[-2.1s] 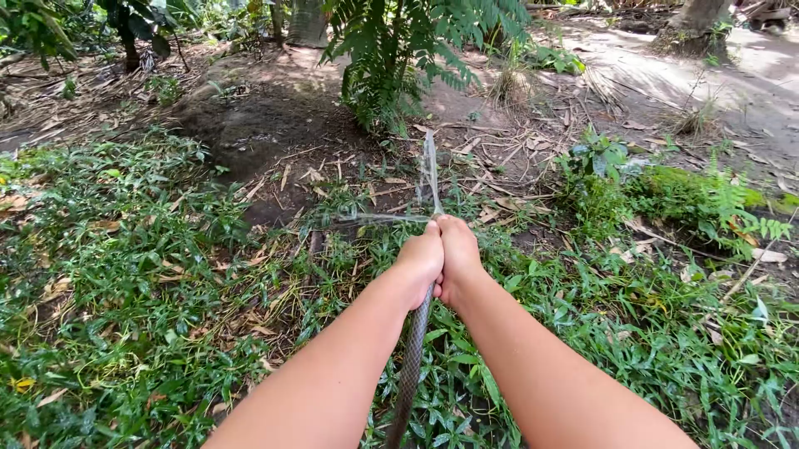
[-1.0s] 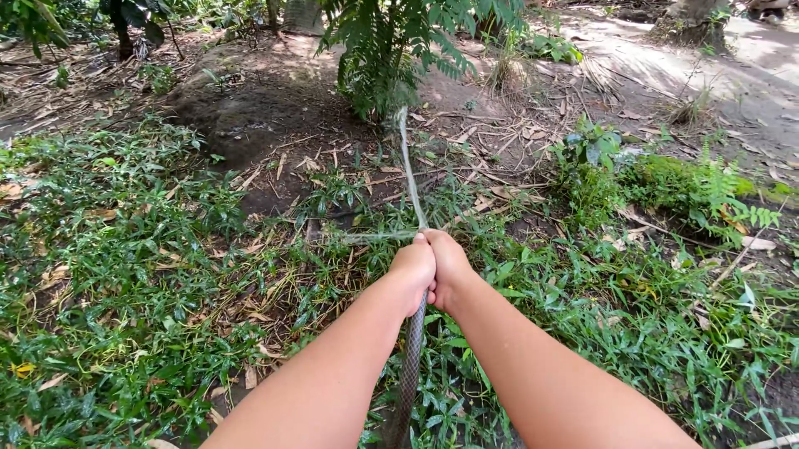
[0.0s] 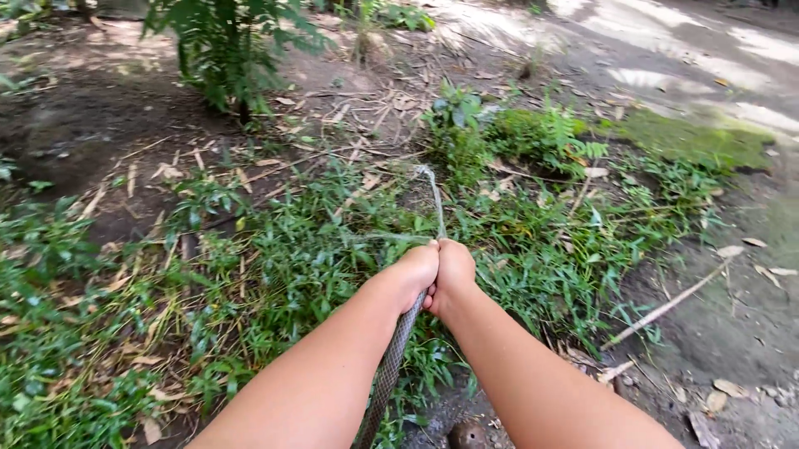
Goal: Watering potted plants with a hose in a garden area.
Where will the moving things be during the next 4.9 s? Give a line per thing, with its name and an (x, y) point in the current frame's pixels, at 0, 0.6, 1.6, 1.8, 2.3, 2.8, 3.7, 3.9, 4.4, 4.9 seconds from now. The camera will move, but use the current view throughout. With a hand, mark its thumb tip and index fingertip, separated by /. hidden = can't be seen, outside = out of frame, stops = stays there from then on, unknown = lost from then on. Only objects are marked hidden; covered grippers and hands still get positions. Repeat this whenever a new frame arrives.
left hand: (436, 241)/(444, 272) (556, 210)/(561, 246) (476, 203)/(484, 235) (457, 210)/(466, 242) (446, 220)/(451, 246) (432, 226)/(440, 254) (428, 183)/(434, 215) (418, 171)/(427, 201) (355, 140)/(368, 174) (355, 147)/(368, 187)
right hand: (439, 239)/(432, 254) (564, 208)/(554, 222) (482, 199)/(474, 209) (463, 204)/(456, 214) (446, 216)/(436, 226) (431, 221)/(426, 233) (437, 178)/(428, 184) (426, 166)/(418, 170) (365, 136)/(356, 138) (365, 143)/(359, 141)

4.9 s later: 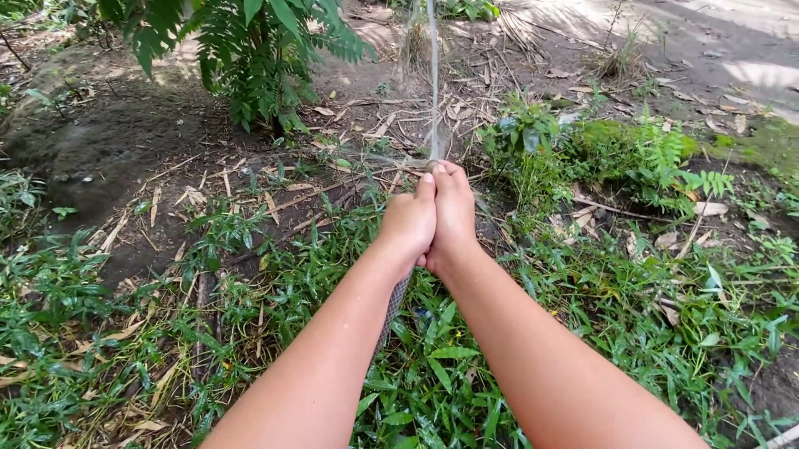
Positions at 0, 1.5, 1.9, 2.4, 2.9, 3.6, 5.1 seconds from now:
left hand: (426, 175)/(438, 226) (434, 194)/(451, 226) (435, 196)/(450, 234) (438, 196)/(452, 240) (437, 198)/(451, 242) (439, 208)/(450, 254) (616, 213)/(612, 265)
right hand: (439, 169)/(429, 164) (446, 188)/(437, 187) (445, 190)/(437, 187) (449, 191)/(440, 189) (447, 194)/(438, 191) (450, 203)/(441, 200) (630, 213)/(616, 213)

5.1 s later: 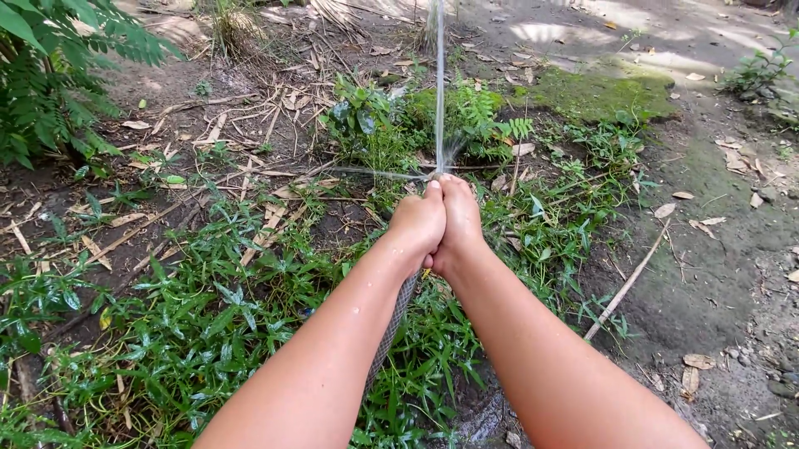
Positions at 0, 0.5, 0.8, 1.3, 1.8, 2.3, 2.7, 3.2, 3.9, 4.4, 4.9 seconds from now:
left hand: (434, 181)/(445, 225) (425, 176)/(436, 223) (414, 171)/(427, 217) (407, 168)/(419, 215) (405, 171)/(418, 216) (410, 170)/(419, 217) (411, 169)/(420, 215) (413, 166)/(424, 215) (407, 169)/(418, 216) (392, 178)/(404, 224) (215, 217)/(253, 258)
right hand: (445, 178)/(436, 180) (437, 171)/(426, 177) (427, 167)/(416, 169) (421, 165)/(409, 166) (419, 167)/(409, 171) (422, 167)/(411, 175) (422, 166)/(412, 173) (425, 164)/(414, 165) (420, 165)/(409, 168) (406, 172)/(393, 176) (225, 208)/(220, 216)

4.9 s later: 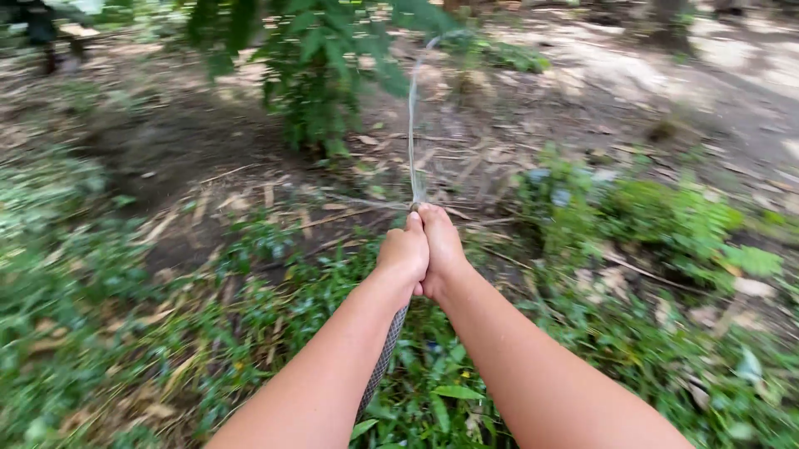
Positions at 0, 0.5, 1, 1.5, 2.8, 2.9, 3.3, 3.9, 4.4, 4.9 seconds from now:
left hand: (414, 212)/(424, 254) (296, 318)/(315, 359) (158, 381)/(200, 421) outside outside outside outside outside outside outside
right hand: (421, 208)/(415, 212) (306, 310)/(296, 322) (180, 360)/(167, 366) outside outside outside outside outside outside outside

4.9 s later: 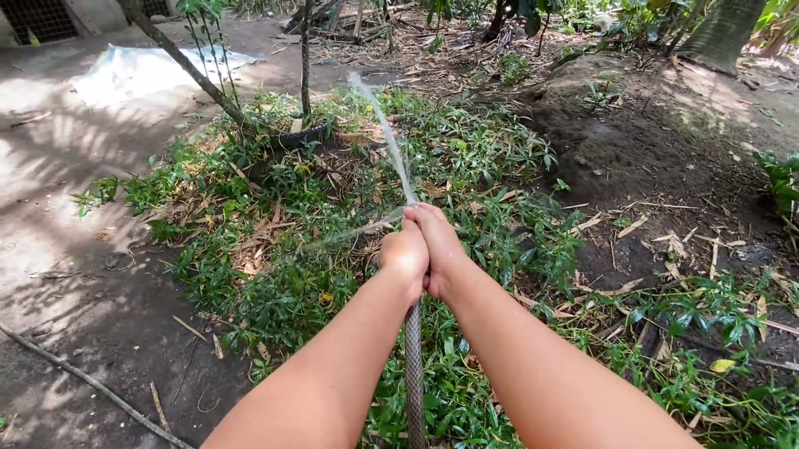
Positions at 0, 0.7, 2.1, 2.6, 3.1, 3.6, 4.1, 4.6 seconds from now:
left hand: (408, 215)/(426, 241) (410, 213)/(428, 240) (443, 234)/(459, 268) (468, 231)/(482, 268) (495, 244)/(503, 271) (479, 259)/(489, 288) (471, 257)/(485, 286) (440, 260)/(456, 291)
right hand: (408, 210)/(409, 204) (413, 207)/(412, 202) (448, 229)/(447, 224) (476, 227)/(475, 220) (504, 238)/(507, 236) (483, 251)/(485, 248) (480, 250)/(480, 247) (444, 254)/(446, 251)

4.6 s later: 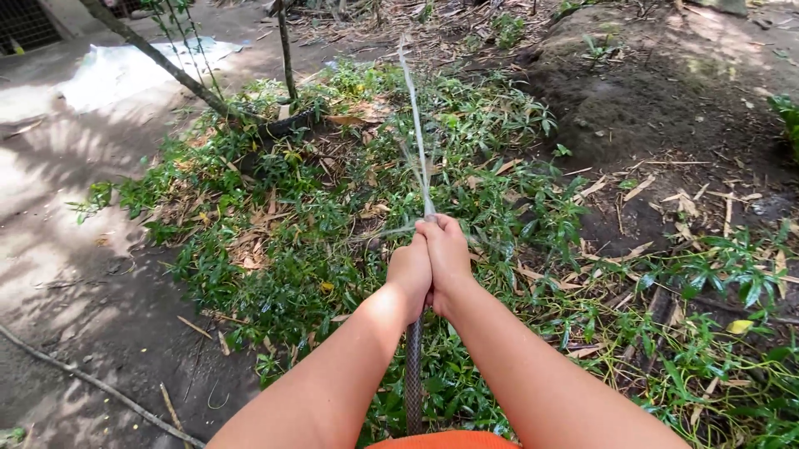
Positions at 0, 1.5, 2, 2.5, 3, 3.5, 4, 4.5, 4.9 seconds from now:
left hand: (419, 230)/(438, 259) (478, 241)/(488, 275) (477, 243)/(489, 276) (486, 260)/(501, 286) (501, 265)/(515, 293) (505, 263)/(511, 294) (536, 264)/(539, 302) (545, 266)/(547, 305) (540, 269)/(544, 303)
right hand: (421, 223)/(424, 220) (481, 236)/(486, 233) (480, 236)/(482, 234) (492, 253)/(496, 250) (506, 259)/(512, 258) (515, 255)/(521, 252) (546, 261)/(550, 255) stops

